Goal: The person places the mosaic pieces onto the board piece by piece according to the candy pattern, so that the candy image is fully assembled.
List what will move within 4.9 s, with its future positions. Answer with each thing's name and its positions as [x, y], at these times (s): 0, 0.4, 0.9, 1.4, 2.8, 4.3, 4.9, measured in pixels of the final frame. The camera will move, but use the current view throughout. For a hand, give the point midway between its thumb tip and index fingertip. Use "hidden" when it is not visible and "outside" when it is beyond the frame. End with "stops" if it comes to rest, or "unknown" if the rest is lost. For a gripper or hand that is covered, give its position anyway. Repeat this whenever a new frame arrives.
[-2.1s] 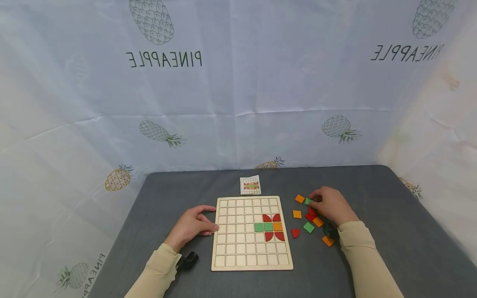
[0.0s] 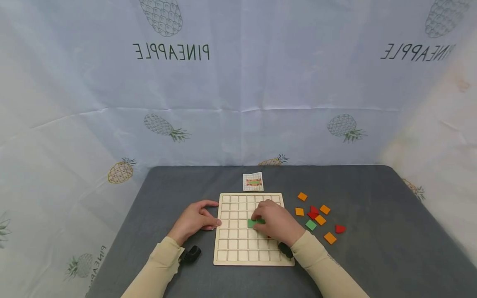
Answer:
green square tile: [311, 224] [311, 224] [311, 224] [312, 224] [243, 221] stops
right hand: [252, 228] [259, 225] [311, 230] [315, 234] [246, 226] [280, 212] [331, 212]

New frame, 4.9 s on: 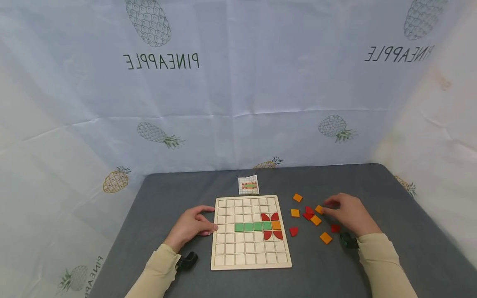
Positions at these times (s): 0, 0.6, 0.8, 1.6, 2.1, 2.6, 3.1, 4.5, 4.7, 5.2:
orange square tile: [320, 209] [320, 210] [320, 210] [264, 211] [257, 216] stops
orange square tile: [326, 238] [326, 238] [326, 238] [326, 238] [326, 238] [326, 238] hidden [297, 226] [277, 224] [260, 232]
right hand: [325, 212] [323, 215] [323, 214] [266, 215] [258, 220] [257, 221] [287, 225] [298, 233] [279, 230] [261, 238]

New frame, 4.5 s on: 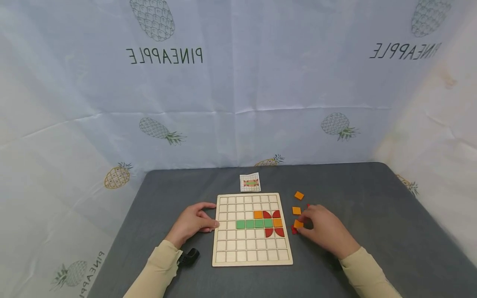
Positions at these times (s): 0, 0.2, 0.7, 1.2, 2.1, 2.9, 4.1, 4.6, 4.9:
orange square tile: [299, 224] [279, 222] [261, 229] [260, 233] stops
orange square tile: [317, 218] [317, 218] [317, 218] [317, 218] [317, 218] [318, 216] [252, 212] [249, 215] [249, 215]
right hand: [300, 231] [281, 228] [263, 235] [261, 238] [307, 225] [323, 224] [254, 218] stops

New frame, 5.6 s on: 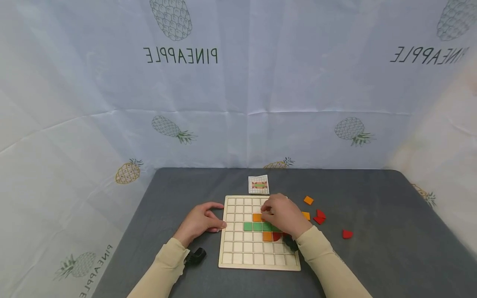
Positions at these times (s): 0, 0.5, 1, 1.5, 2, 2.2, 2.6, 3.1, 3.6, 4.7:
orange square tile: [309, 200] [309, 200] [309, 200] [309, 200] [286, 209] [274, 219] [261, 233] [258, 236] stops
right hand: [263, 217] [307, 202] [312, 205] [312, 205] [288, 214] [276, 223] [264, 237] [260, 241] [260, 241] [320, 227]

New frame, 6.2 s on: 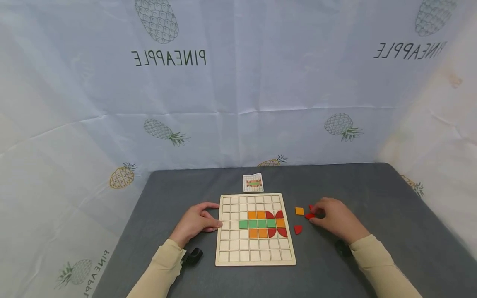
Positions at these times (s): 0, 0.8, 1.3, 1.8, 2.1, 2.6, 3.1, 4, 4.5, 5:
red quarter-circle tile: [310, 216] [246, 211] [243, 214] stops
right hand: [312, 221] [247, 216] [244, 218] [243, 220] [242, 219] [282, 213] [303, 231] [307, 234] [306, 237] [303, 235]

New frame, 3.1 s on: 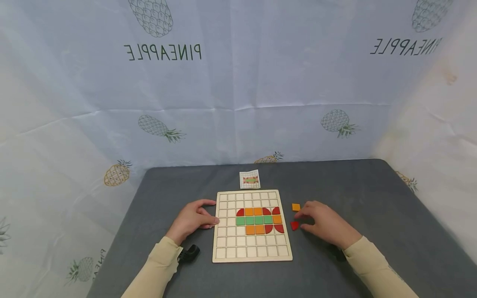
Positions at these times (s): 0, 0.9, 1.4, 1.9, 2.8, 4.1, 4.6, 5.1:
red quarter-circle tile: [294, 226] [300, 226] [300, 227] [297, 224] [242, 227] stops
right hand: [300, 228] [304, 231] [303, 234] [300, 231] [246, 234] [243, 234] [279, 212] [310, 207]

